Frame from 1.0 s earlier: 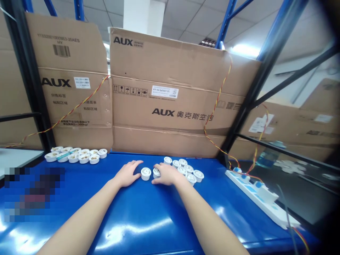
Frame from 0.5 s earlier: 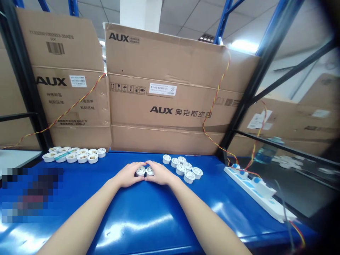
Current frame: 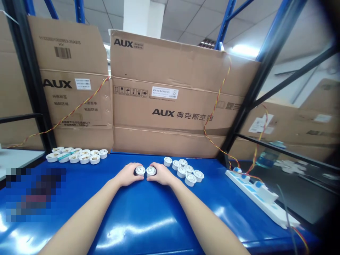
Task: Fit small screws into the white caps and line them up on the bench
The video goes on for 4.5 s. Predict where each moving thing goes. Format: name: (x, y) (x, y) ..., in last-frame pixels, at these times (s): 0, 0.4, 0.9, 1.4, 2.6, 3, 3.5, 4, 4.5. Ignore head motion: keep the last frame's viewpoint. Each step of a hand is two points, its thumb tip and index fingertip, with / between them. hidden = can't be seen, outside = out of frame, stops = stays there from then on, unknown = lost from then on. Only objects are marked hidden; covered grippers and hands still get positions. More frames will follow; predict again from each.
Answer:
round white cap: (140, 171) (140, 168) (140, 170) (140, 170) (136, 164) (139, 154) stops
round white cap: (151, 171) (151, 167) (149, 168) (148, 169) (151, 164) (147, 154) stops
round white cap: (168, 161) (168, 161) (168, 161) (168, 161) (168, 161) (168, 161) (161, 160) (139, 161) (139, 165)
round white cap: (176, 164) (176, 164) (176, 164) (176, 164) (176, 164) (176, 164) (171, 162) (147, 164) (149, 166)
left hand: (143, 178)/(144, 168) (139, 173)/(144, 165) (138, 170)/(146, 168) (139, 169)/(146, 170) (138, 169)/(135, 172) (138, 171)/(138, 167) (141, 173)/(142, 169) (138, 170)/(142, 161) (138, 170)/(140, 164)
right hand: (148, 180)/(149, 169) (150, 173)/(148, 163) (153, 170)/(145, 166) (152, 169)/(144, 167) (149, 168)/(151, 171) (154, 165)/(156, 159) (154, 171)/(159, 157) (148, 172)/(146, 162) (148, 172)/(148, 160)

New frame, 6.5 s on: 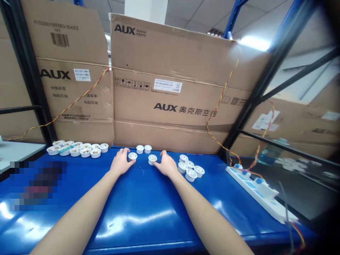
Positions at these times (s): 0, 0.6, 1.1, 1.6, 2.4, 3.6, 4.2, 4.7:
round white cap: (132, 157) (135, 147) stops
round white cap: (152, 159) (157, 149) stops
round white cap: (183, 158) (183, 158) (183, 158) hidden hidden (139, 160) (136, 159) (136, 158)
round white cap: (182, 167) (182, 167) (182, 167) hidden hidden (151, 165) stops
left hand: (134, 160)/(131, 153) (137, 163)/(137, 155) (138, 161)/(136, 155) (143, 166)/(145, 161) (143, 169)/(144, 164) (140, 164)/(143, 153) (140, 160)/(141, 157) (139, 161)/(137, 155)
right hand: (154, 162)/(160, 156) (149, 166)/(150, 156) (150, 163)/(150, 156) (169, 158)/(176, 152) (158, 164)/(158, 155) (148, 170)/(143, 159) (149, 169)/(147, 158) (149, 171)/(150, 158)

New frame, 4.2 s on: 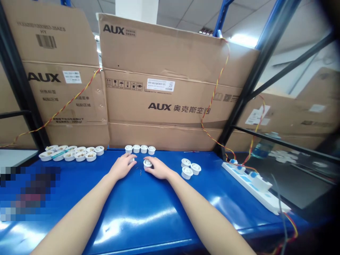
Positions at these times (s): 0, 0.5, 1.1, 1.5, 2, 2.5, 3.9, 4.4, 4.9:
round white cap: (132, 161) (133, 160) (134, 161) (135, 162) (130, 158) (128, 157) (128, 153) stops
round white cap: (148, 164) (148, 164) (147, 161) (145, 163) (148, 160) (154, 157) (151, 154) stops
left hand: (136, 161)/(138, 158) (135, 162)/(133, 156) (131, 161)/(139, 157) (135, 161)/(139, 162) (132, 162)/(130, 154) (127, 160)/(127, 160) (149, 180)/(152, 170) (147, 182)/(150, 173) (144, 171)/(147, 168)
right hand: (145, 169)/(143, 159) (146, 171)/(146, 159) (151, 163)/(145, 157) (148, 162)/(141, 161) (150, 163)/(147, 156) (153, 160)/(156, 167) (167, 159)/(172, 154) stops

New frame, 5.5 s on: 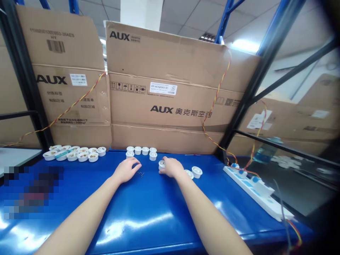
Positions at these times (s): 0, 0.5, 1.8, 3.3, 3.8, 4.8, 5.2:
round white cap: (162, 165) (151, 165) (138, 160) (133, 162) (134, 160) (136, 160) (137, 155)
round white cap: (189, 174) (189, 174) (189, 174) (150, 164) (148, 164) (146, 162) (146, 156)
left hand: (141, 164)/(141, 166) (141, 165)/(140, 167) (141, 165)/(140, 156) (136, 166)/(133, 158) (132, 164)/(135, 156) (134, 163)/(130, 167) (136, 164)/(138, 164)
right hand: (160, 172)/(163, 161) (150, 172)/(150, 162) (178, 162)/(184, 169) (148, 171)/(146, 158) (150, 167)/(145, 159) (148, 165)/(152, 171) (147, 167)/(146, 166)

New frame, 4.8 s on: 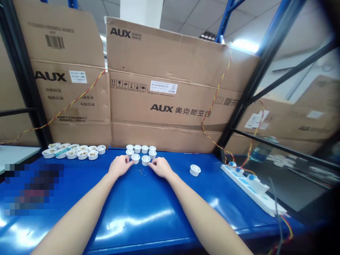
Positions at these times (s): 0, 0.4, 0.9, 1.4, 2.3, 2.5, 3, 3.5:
round white cap: (195, 170) (195, 170) (180, 169) (164, 167) (152, 164) (153, 161) (156, 157) (162, 156)
left hand: (134, 162)/(130, 165) (136, 162)/(138, 162) (141, 169)/(147, 165) (142, 172)/(150, 169) (140, 168)/(147, 168) (137, 167)/(143, 166) (143, 172)/(148, 165) (147, 175)/(150, 167)
right hand: (148, 164)/(152, 170) (147, 166)/(146, 165) (181, 161)/(188, 160) (160, 175)/(160, 164) (154, 169)/(151, 161) (157, 165)/(151, 158) (155, 162)/(157, 154) (162, 161)/(168, 158)

